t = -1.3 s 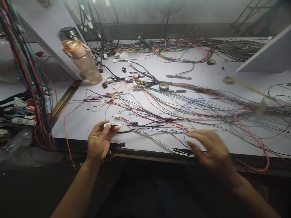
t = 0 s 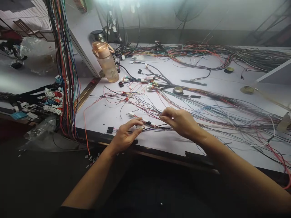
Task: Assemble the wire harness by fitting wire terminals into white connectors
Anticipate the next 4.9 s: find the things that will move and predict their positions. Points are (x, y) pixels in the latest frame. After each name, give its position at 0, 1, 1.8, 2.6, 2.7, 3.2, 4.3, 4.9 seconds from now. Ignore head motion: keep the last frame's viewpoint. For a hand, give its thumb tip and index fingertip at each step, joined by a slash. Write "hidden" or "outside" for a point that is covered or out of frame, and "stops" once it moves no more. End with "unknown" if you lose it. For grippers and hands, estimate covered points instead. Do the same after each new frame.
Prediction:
small white connector with wires: (140, 127) (134, 128) (135, 129) (135, 129) (134, 129) (134, 129) (135, 128) (137, 129)
wire bundle with black and white connectors: (166, 125) (160, 125) (168, 124) (167, 124) (167, 124) (165, 124) (168, 123) (168, 125)
left hand: (142, 130)/(144, 126) (134, 134)/(137, 130) (134, 132)/(136, 128) (134, 132)/(136, 128) (134, 132)/(136, 128) (134, 132)/(135, 128) (134, 132)/(135, 127) (138, 131)/(139, 128)
right hand: (161, 117)/(163, 119) (167, 116)/(167, 115) (203, 144)/(202, 134) (204, 136)/(203, 133) (198, 132)/(198, 133) (198, 130)/(199, 133) (207, 140)/(208, 141) (215, 144)/(217, 144)

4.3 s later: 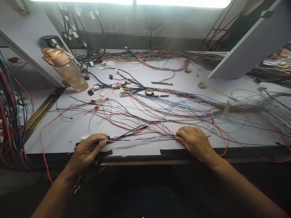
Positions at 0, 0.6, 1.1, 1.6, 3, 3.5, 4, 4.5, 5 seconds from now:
small white connector with wires: (105, 140) (108, 140) (107, 140) (107, 147) (115, 131) (116, 130) (113, 131) (115, 132) (115, 132)
wire bundle with black and white connectors: (140, 128) (140, 129) (140, 129) (141, 131) (139, 134) (142, 133) (142, 130) (139, 136) (139, 136)
left hand: (105, 145)/(106, 139) (108, 143)/(110, 139) (107, 143)/(109, 138) (107, 151)/(110, 146) (116, 132)/(118, 131) (116, 132)/(118, 130) (114, 133)/(115, 131) (116, 134)/(117, 132) (116, 133)/(117, 131)
right hand: (176, 136)/(178, 137) (182, 138)/(185, 138) (178, 136)/(178, 130) (150, 137)/(150, 137) (133, 136)/(130, 134) (141, 127)/(138, 125) (117, 129)/(116, 127) (123, 127)/(122, 128) (127, 123)/(126, 123)

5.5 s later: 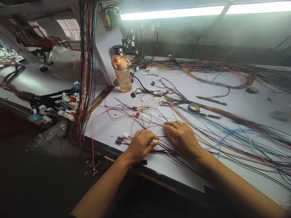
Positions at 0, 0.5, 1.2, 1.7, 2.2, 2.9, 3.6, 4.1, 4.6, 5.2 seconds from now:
wire bundle with black and white connectors: (176, 153) (175, 152) (184, 152) (185, 152) (182, 151) (182, 151) (182, 151) (182, 151) (182, 151) (183, 154)
wire bundle with red connectors: (141, 110) (141, 110) (141, 110) (140, 110) (140, 109) (133, 102) (133, 108) (133, 110) (132, 111) (132, 112)
left hand: (159, 142)/(159, 140) (159, 143)/(159, 140) (159, 143)/(158, 142) (159, 146)/(161, 140) (134, 109)/(136, 108) (125, 102)/(125, 102) (122, 107)/(125, 106) (121, 105)/(124, 104) (124, 116)/(126, 113) (127, 147)/(130, 132)
right hand: (166, 131)/(163, 127) (162, 143)/(158, 141) (161, 110)/(158, 110) (145, 109)/(145, 105) (158, 114)/(156, 112) (196, 110)/(192, 111) (202, 127)/(194, 127) (217, 132)/(215, 134) (191, 131)/(189, 124) (196, 163)/(193, 140)

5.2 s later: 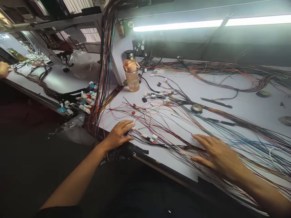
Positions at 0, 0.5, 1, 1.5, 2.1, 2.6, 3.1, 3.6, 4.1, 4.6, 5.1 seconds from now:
wire bundle with black and white connectors: (181, 147) (187, 143) (183, 141) (183, 141) (183, 141) (183, 141) (183, 141) (183, 141) (183, 141) (183, 140) (183, 135)
wire bundle with red connectors: (139, 109) (139, 109) (141, 109) (140, 108) (141, 109) (141, 106) (145, 105) (145, 103) (143, 107) stops
left hand: (133, 138)/(135, 126) (137, 132)/(137, 129) (143, 112)/(144, 109) (153, 114)/(156, 111) (154, 114)/(156, 105) (149, 111)/(148, 110) (159, 113)/(155, 111) (156, 107)/(153, 106) (160, 111)/(162, 103) (205, 158)/(215, 152) (202, 154)/(208, 151)
right hand: (192, 156)/(192, 136) (207, 155)/(205, 147) (201, 129)/(198, 127) (182, 125)/(184, 127) (193, 130)/(191, 131) (205, 137)/(204, 139) (202, 142)/(203, 134) (212, 148)/(205, 143) (257, 163)/(246, 152) outside outside

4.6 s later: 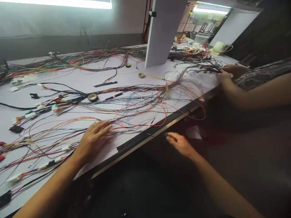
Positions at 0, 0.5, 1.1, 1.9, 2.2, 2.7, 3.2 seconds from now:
small white connector with wires: (66, 148) (66, 148) hidden hidden (54, 166) (53, 167) (63, 155)
wire bundle with black and white connectors: (93, 138) (95, 133) (107, 126) (90, 143) (87, 148) (92, 147) (94, 144)
left hand: (110, 137)/(113, 127) (111, 136)/(115, 128) (105, 136)/(113, 129) (100, 148)/(104, 139) (48, 177)/(47, 168) (48, 174)/(49, 168) (63, 153)/(63, 152)
right hand: (165, 139)/(163, 136) (192, 119)/(190, 122) (141, 135)/(135, 119) (100, 134)/(94, 133) (84, 156)/(82, 149) (87, 150)/(85, 149) (86, 148)/(81, 144)

